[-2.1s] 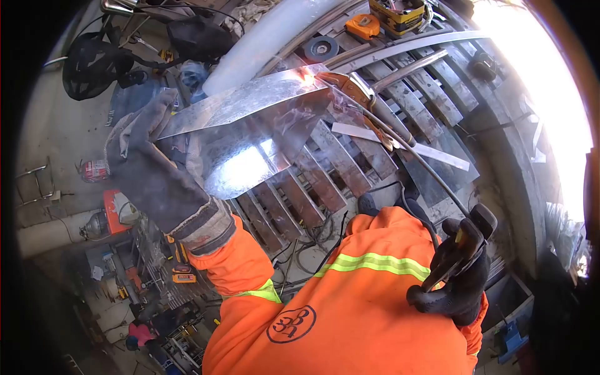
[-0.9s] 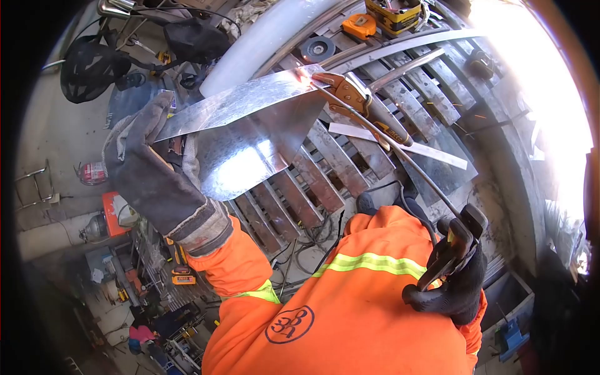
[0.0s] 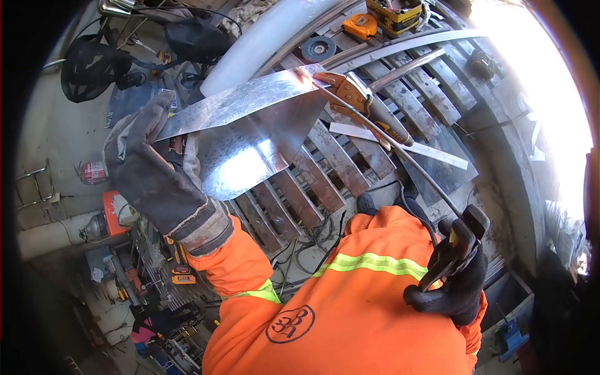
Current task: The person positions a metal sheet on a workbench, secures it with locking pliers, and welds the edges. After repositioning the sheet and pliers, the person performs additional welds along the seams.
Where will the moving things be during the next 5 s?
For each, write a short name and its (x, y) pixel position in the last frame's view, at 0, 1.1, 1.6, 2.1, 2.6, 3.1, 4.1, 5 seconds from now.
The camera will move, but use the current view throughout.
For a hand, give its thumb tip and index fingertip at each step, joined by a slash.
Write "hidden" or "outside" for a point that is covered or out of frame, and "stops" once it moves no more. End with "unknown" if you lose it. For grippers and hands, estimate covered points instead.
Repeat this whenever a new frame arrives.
folded shiny metal sheet: (249, 131) (251, 131) (249, 132) (251, 131) (246, 134) (252, 131) (240, 140) (210, 196)
locking pliers: (366, 107) (366, 107) (366, 107) (366, 107) (366, 107) (366, 107) (358, 112) (301, 195)
welding electrode holder with rod: (459, 242) (459, 241) (466, 241) (458, 239) (460, 237) (459, 239) (529, 226) (548, 148)
left hand: (182, 119)/(159, 104) (180, 121)/(159, 105) (184, 120)/(159, 105) (175, 122)/(156, 107) (186, 121)/(159, 105) (177, 119)/(159, 103) (174, 137)/(138, 131) (164, 246)/(159, 242)
right hand: (406, 301)/(438, 219) (408, 299)/(441, 221) (411, 283)/(442, 216) (410, 294)/(440, 216) (408, 294)/(444, 214) (408, 296)/(436, 222) (480, 254)/(516, 199) (537, 151)/(537, 151)

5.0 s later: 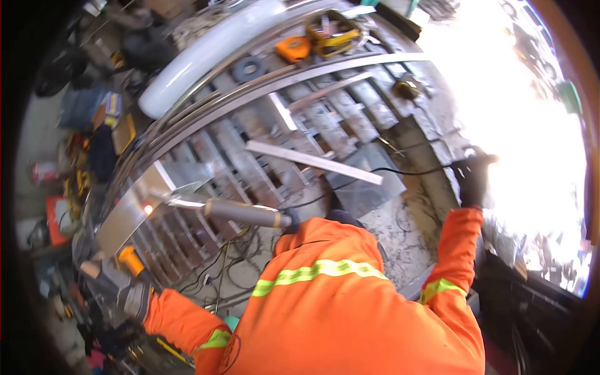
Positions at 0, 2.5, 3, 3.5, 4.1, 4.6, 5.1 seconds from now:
folded shiny metal sheet: (139, 206) hidden (146, 179) (131, 203) (145, 210) (152, 213) (158, 188)
locking pliers: (217, 208) hidden (235, 133) (245, 149) (230, 207) (221, 213) (247, 250)
welding electrode holder with rod: (474, 160) hidden (432, 96) stops

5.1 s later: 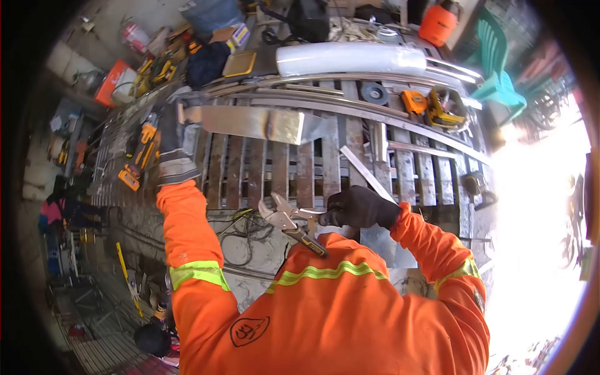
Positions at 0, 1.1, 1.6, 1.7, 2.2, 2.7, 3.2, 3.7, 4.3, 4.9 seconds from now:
folded shiny metal sheet: (255, 125) (244, 142) (266, 137) (271, 133) (276, 136) (273, 135) (269, 135) (321, 144) (352, 157) (369, 165)
locking pliers: (295, 223) (412, 170) stops
flat narrow metal strip: (368, 175) (369, 178) (365, 176) (358, 179) (359, 178) (355, 177) (356, 165) (387, 175) (386, 198) (386, 205)
left hand: (183, 106)/(184, 95) (177, 119)/(177, 91) (218, 103)/(215, 68) (222, 98)/(218, 62) (222, 90)/(229, 61) (218, 96)/(224, 64) (212, 98)/(218, 69) (292, 102)/(312, 71) (373, 108)/(384, 89) (370, 126)/(386, 94)
right hand: (331, 217)/(333, 211) (394, 217)/(399, 201) (386, 234)/(390, 214) (382, 238)/(386, 217) (386, 233)/(388, 211) (385, 231)/(386, 210) (382, 223)/(382, 200) (396, 226)/(391, 219) (386, 248)/(388, 237) (386, 254)/(388, 238)

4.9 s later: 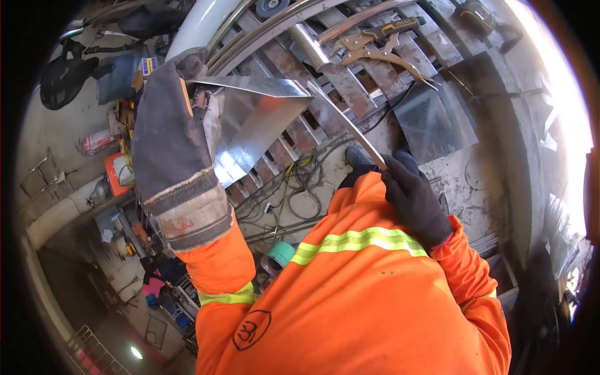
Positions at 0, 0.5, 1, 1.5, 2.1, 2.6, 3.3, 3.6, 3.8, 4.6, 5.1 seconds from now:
folded shiny metal sheet: (251, 120) (257, 121) (262, 120) (260, 119) (262, 122) (253, 132) (205, 197) (192, 206) (200, 197) (151, 195) (164, 182)
flat narrow metal strip: (348, 123) (356, 127) (356, 129) (352, 125) (348, 112) (339, 106) (313, 147) (312, 146) (309, 142) (260, 112) (317, 109)
left hand: (208, 86)/(181, 47) (217, 94)/(194, 56) (217, 97)/(196, 62) (213, 95)/(194, 62) (211, 99)/(193, 70) (195, 111)/(176, 86) (150, 262)/(145, 254) (148, 258)/(140, 253) (143, 259)/(144, 249) (118, 224)/(101, 218) (114, 208)/(103, 202)
right hand: (388, 182)/(384, 158) (397, 186)/(393, 162) (398, 187)/(394, 163) (398, 187)/(393, 162) (394, 173)/(389, 151) (389, 159)/(384, 142) (370, 192)/(357, 184) (363, 196)/(352, 180) (358, 197)/(347, 182) (339, 208)/(325, 170) (370, 163)/(368, 138)

